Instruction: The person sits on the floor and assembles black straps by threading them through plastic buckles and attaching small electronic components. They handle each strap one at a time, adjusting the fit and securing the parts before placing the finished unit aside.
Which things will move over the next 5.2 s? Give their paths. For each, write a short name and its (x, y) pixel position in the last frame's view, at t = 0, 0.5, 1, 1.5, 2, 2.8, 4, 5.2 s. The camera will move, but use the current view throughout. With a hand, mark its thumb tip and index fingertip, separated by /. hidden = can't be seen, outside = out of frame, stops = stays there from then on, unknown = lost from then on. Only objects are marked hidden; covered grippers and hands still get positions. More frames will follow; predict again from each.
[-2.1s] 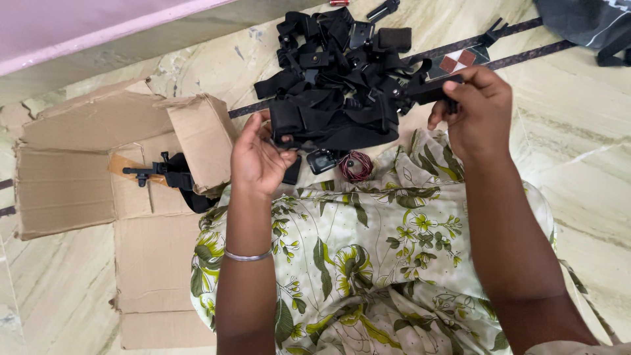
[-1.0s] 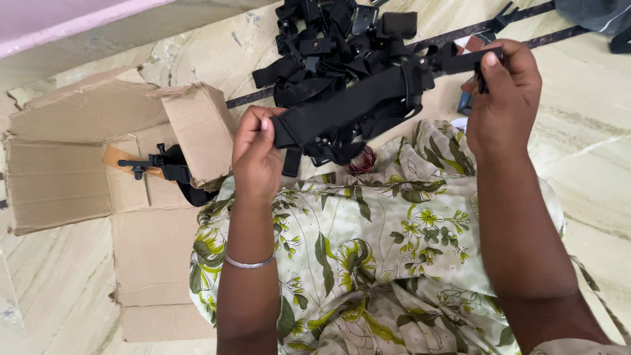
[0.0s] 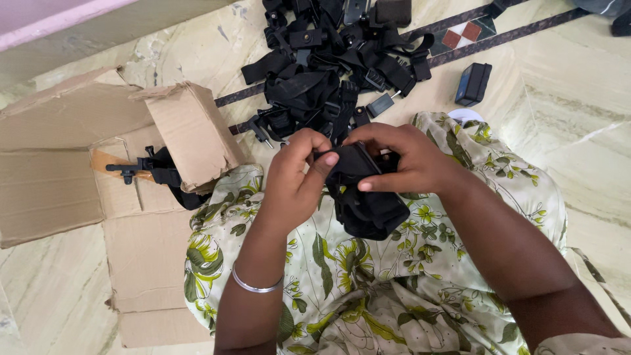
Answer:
black head strap with phone clamp: (363, 187) (359, 189) (368, 192) (369, 190) (365, 198) (389, 175) (353, 150) (343, 137)
left hand: (335, 154)/(324, 154) (300, 155)/(301, 156) (360, 197)/(344, 155) (355, 202)/(336, 135) (324, 200)/(329, 157) (395, 184)/(392, 146) (334, 160)/(342, 130) (336, 137)/(337, 110)
right hand: (364, 188)/(352, 145) (374, 188)/(355, 143) (363, 187)/(353, 150) (371, 173)/(366, 144) (373, 169)/(359, 125) (437, 110)/(398, 121) (376, 148)/(364, 135) (358, 115)/(362, 143)

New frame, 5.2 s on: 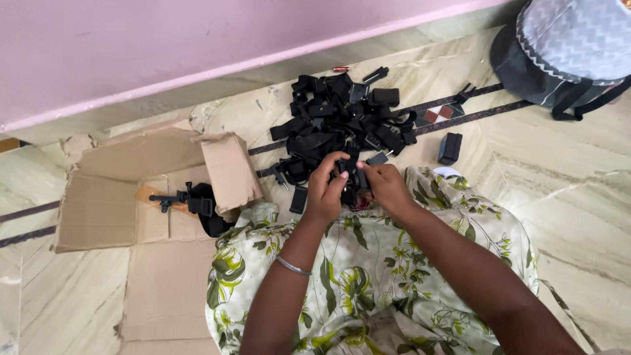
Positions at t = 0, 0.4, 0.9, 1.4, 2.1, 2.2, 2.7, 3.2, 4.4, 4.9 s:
black head strap with phone clamp: (349, 179) (343, 183) (347, 174) (348, 176) (334, 169) (335, 169) (343, 171) (342, 173) (338, 171) (334, 170)
left hand: (345, 175)/(345, 158) (332, 166)/(343, 162) (334, 170)/(341, 158) (337, 173)/(341, 158) (317, 160)/(317, 149) (315, 160)/(315, 148) (325, 164)/(328, 149) (330, 160)/(330, 149) (327, 162)/(329, 150) (319, 156)/(322, 149)
right hand: (360, 166)/(363, 187) (353, 163)/(360, 165) (373, 148)/(382, 174) (372, 151)/(376, 162) (367, 163)/(366, 165) (365, 168)/(365, 169) (374, 150)/(375, 182) (362, 175)/(355, 156) (366, 168)/(359, 157) (362, 173)/(355, 157)

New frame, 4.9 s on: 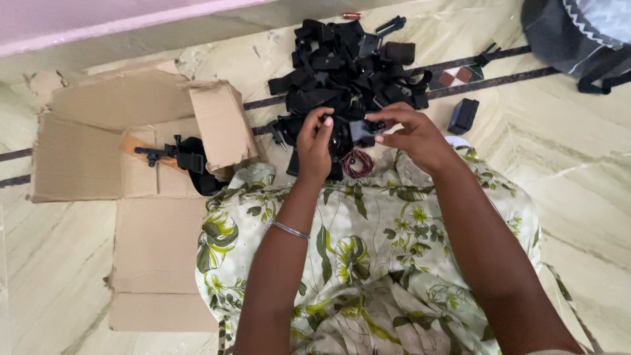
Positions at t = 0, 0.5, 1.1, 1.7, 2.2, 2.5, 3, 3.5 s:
black head strap with phone clamp: (344, 136) (337, 130) (341, 143) (351, 147) (365, 151) (362, 150) (370, 166) (374, 187)
left hand: (328, 119)/(332, 111) (313, 113)/(327, 105) (323, 118)/(342, 115) (350, 135)/(352, 123) (370, 148)/(367, 126) (368, 147)/(361, 116) (364, 149)/(369, 131) (375, 154)/(386, 146)
right hand: (376, 142)/(369, 122) (373, 150)/(362, 135) (366, 146)/(357, 134) (357, 150)/(351, 142) (374, 130)/(365, 153) (373, 136)/(368, 156) (377, 140)/(377, 156) (371, 183)/(390, 159)

